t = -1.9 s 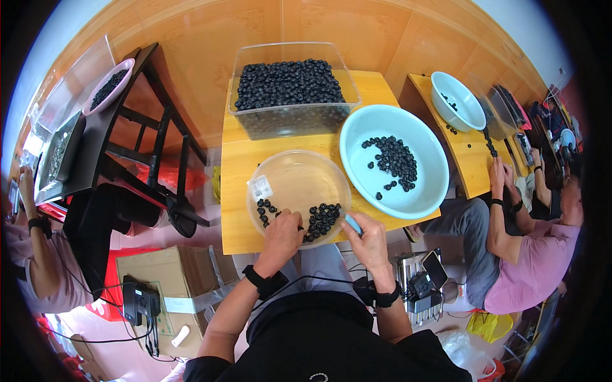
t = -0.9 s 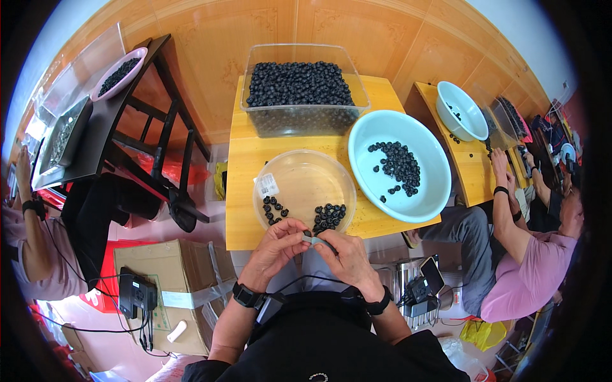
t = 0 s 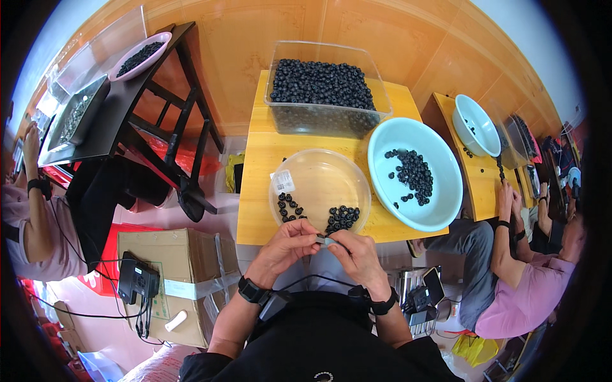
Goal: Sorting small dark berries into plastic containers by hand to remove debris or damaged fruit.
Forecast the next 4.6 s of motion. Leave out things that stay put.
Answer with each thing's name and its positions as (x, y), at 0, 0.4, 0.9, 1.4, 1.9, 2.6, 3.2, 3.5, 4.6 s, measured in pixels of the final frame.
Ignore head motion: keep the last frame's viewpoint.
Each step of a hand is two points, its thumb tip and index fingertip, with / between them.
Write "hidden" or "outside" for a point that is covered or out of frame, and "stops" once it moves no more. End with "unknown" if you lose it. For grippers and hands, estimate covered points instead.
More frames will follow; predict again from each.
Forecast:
small blue-handled blade: (331, 243) (340, 225) (327, 243) (329, 244) (333, 246) (374, 220) (359, 227) (335, 234) (326, 237)
left hand: (311, 237)/(313, 232) (304, 240)/(306, 235) (306, 234)/(308, 226) (308, 235)/(309, 228) (314, 242)/(313, 235) (302, 219)/(306, 212) (321, 222)/(320, 213) (303, 226)/(308, 220) (305, 228)/(312, 224)
right hand: (328, 245)/(331, 242) (342, 226)/(344, 226) (325, 246)/(329, 243) (326, 247)/(331, 245) (323, 251)/(325, 237) (364, 220)/(369, 210) (351, 227)/(352, 222) (331, 236)/(333, 231) (321, 240)/(326, 235)

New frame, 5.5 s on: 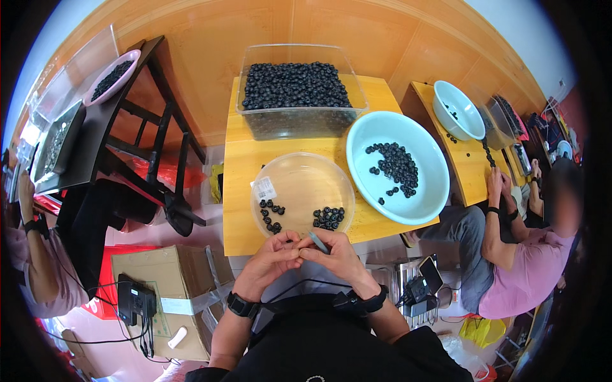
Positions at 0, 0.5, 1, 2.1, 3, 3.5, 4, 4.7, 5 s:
small blue-handled blade: (318, 243) (384, 203) (368, 222) (325, 241) (323, 227) (316, 243) (315, 244) (322, 249) (391, 205)
small dark berry: hidden hidden hidden (308, 230) (304, 246) (302, 233) (303, 237) (305, 243) (381, 192)
left hand: (295, 249)/(296, 238) (288, 233)/(287, 229) (300, 219)/(300, 210) (300, 230)/(304, 222) (295, 242)/(297, 236) (292, 233)/(294, 225) unknown
right hand: (301, 253)/(302, 247) (363, 208)/(367, 199) (355, 221)/(357, 213) (321, 242)/(324, 240) (321, 234)/(325, 231) (313, 247)/(317, 244) (310, 249)/(317, 246) (312, 255)/(314, 241) (374, 206)/(382, 188)

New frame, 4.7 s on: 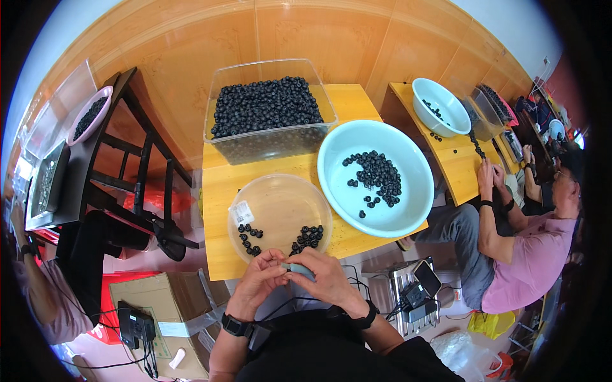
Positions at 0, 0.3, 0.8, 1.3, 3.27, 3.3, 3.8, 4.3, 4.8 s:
small blue-handled blade: (299, 270) (366, 220) (347, 239) (336, 242) (319, 246) (318, 245) (295, 267) (298, 272) (365, 224)
small dark berry: (283, 265) (354, 208) hidden hidden hidden hidden hidden hidden hidden
small dark berry: hidden hidden hidden (292, 236) (282, 271) (280, 265) (282, 259) (285, 269) hidden
left hand: (281, 268)/(282, 255) (276, 249)/(274, 240) (299, 243)/(294, 228) (291, 237)/(290, 232) (272, 268)/(274, 265) (272, 268)/(274, 264) (271, 257)/(274, 252) (284, 265)/(284, 256) (303, 227)/(305, 214)
right hand: (290, 276)/(290, 263) (348, 222)/(355, 204) (334, 241)/(336, 225) (324, 245)/(327, 235) (307, 250)/(310, 248) (309, 250)/(313, 247) (289, 272)/(294, 266) (290, 275)/(289, 262) (356, 223)/(363, 203)

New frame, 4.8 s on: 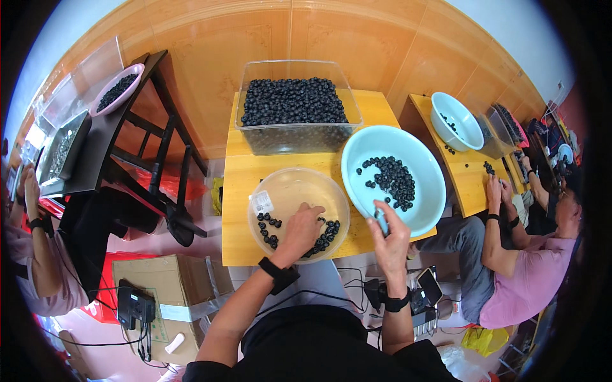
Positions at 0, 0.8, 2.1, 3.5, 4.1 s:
small blue-handled blade: (382, 222) (326, 249) (313, 256) (323, 255) (392, 216)
small dark berry: hidden (304, 238) (303, 248) (301, 266) hidden
left hand: (319, 221)/(322, 209) (299, 239)/(300, 231) (293, 249)/(298, 243) (295, 263)/(295, 256) (305, 231)/(302, 224)
right hand: (372, 219)/(381, 201) (318, 251)/(323, 249) (310, 261)/(315, 258) (304, 263)/(302, 263) (377, 215)/(386, 200)

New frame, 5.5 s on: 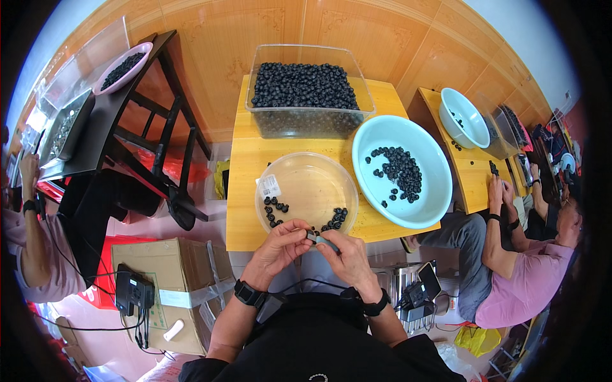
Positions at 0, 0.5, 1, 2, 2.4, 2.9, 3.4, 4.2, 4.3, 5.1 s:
small blue-handled blade: (323, 242) (347, 227) (322, 242) (380, 220) (359, 231) (328, 239) (319, 245) (328, 242) (320, 246) (324, 249)
small dark berry: (310, 232) (310, 248) (309, 234) hidden hidden hidden hidden hidden hidden hidden
small dark berry: hidden hidden hidden hidden (306, 223) (308, 233) (309, 235) (307, 236) (307, 236) (310, 243)
left hand: (300, 231)/(306, 226) (302, 250)/(307, 246) (299, 232)/(302, 228) (302, 227)/(303, 220) (308, 227)/(310, 217) (300, 231)/(306, 225) (302, 231)/(306, 229) (299, 231)/(304, 231) (298, 231)/(303, 230) (306, 239)/(310, 235)
right hand: (318, 245)/(321, 238) (339, 230)/(342, 225) (318, 247)/(323, 242) (372, 215)/(378, 201) (349, 233)/(352, 225) (325, 240)/(326, 234) (317, 248)/(318, 240) (324, 243)/(327, 237) (318, 249)/(321, 243) (315, 251)/(319, 238)

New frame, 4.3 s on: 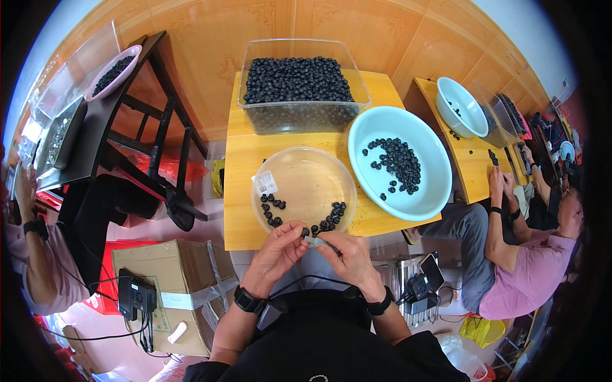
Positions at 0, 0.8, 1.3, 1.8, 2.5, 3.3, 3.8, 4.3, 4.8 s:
small blue-handled blade: (319, 242) (323, 244) (391, 202) (355, 227) (320, 237) (333, 224) (319, 241) (322, 245) (387, 208)
small dark berry: hidden hidden hidden (313, 216) (309, 228) (302, 236) (307, 233) (308, 241) hidden
left hand: (296, 228)/(302, 226) (305, 235)/(309, 231) (305, 226)/(304, 219) (312, 217)/(314, 213) (300, 230)/(306, 221) (294, 237)/(295, 230) (298, 233)/(300, 226) (305, 241)/(305, 230) (300, 230)/(299, 222)
right hand: (317, 245)/(320, 238) (315, 247)/(318, 234) (380, 200)/(389, 183) (347, 227)/(348, 222) (317, 241)/(320, 236) (334, 227)/(333, 224) (317, 246)/(320, 240) (317, 250)/(316, 236) (377, 208)/(384, 190)

